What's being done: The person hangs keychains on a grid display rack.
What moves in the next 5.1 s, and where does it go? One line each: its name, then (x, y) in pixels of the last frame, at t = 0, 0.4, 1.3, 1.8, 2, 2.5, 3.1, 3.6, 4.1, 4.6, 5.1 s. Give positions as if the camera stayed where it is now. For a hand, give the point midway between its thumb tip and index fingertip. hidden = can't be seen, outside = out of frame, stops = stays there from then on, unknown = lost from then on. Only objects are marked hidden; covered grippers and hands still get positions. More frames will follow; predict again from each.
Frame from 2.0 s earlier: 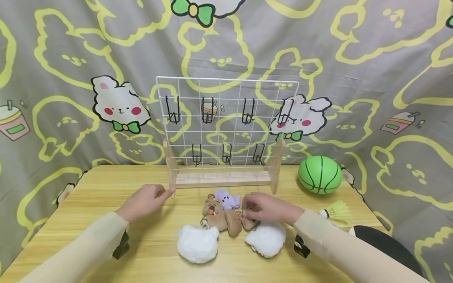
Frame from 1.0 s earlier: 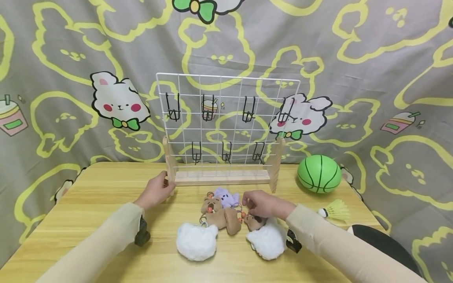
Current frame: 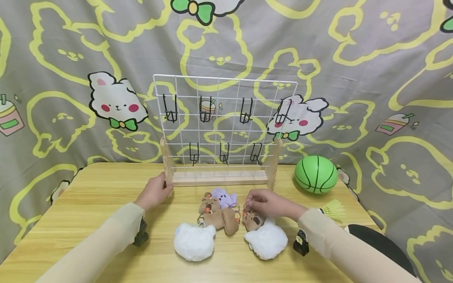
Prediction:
brown capybara plush keychain: (253, 221) (247, 219) (182, 180) (165, 153) (163, 149) (163, 150) (168, 150) (170, 142) (174, 140) stops
right hand: (249, 207) (248, 200) (194, 157) (171, 122) (169, 120) (169, 124) (174, 126) (179, 136) (213, 174) (226, 209) (206, 220)

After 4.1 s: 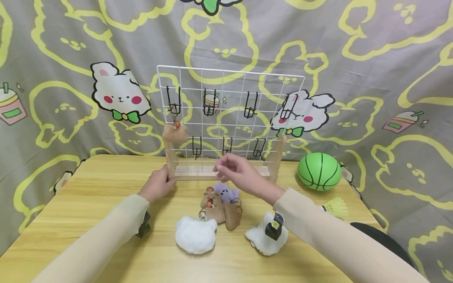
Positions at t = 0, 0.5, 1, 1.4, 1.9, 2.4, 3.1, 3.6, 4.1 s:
white fluffy plush keychain: (195, 235) (195, 235) (195, 235) (195, 235) (194, 236) (194, 237) (196, 238) (204, 224) (209, 190)
right hand: (216, 169) (228, 204) (208, 215) (204, 220) (203, 221) (204, 216) (206, 207) (211, 195) (213, 157)

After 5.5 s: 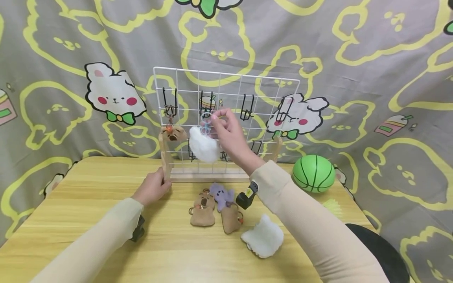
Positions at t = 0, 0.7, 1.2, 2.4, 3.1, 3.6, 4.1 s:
right hand: (212, 117) (221, 143) (228, 185) (241, 217) (244, 215) (246, 206) (247, 197)

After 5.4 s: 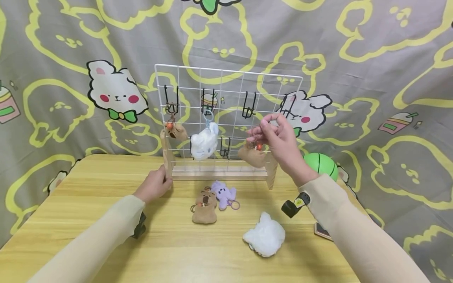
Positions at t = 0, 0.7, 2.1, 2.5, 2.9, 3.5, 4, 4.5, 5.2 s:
brown capybara plush keychain: (253, 155) (252, 145) (245, 135) stops
white fluffy plush keychain: (265, 235) (265, 235) (265, 235) (265, 235) (261, 238) (261, 236) (264, 241) (272, 247) (279, 250)
right hand: (262, 122) (259, 110) (273, 153) (255, 206) (254, 243) (258, 241) (255, 249) (258, 234) (259, 234)

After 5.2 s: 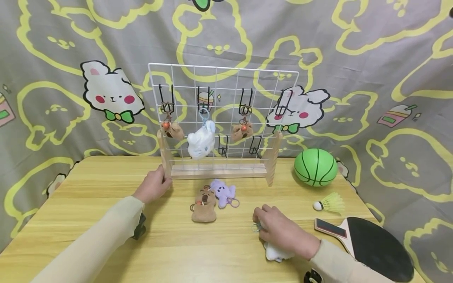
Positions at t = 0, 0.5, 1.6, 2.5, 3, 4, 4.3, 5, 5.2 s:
white fluffy plush keychain: (278, 248) (281, 248) (281, 248) (271, 231) (267, 215) (286, 146) (283, 142) stops
right hand: (259, 232) (261, 232) (260, 222) (267, 200) (272, 186) (305, 114) (301, 111) (298, 115) (300, 118)

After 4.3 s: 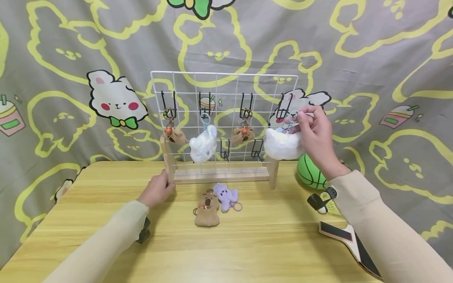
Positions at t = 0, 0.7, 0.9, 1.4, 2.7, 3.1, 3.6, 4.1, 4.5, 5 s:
right hand: (300, 114) (298, 118) (300, 120) (297, 141) (203, 207) (198, 213) (197, 218) (198, 220) (196, 221) (197, 217)

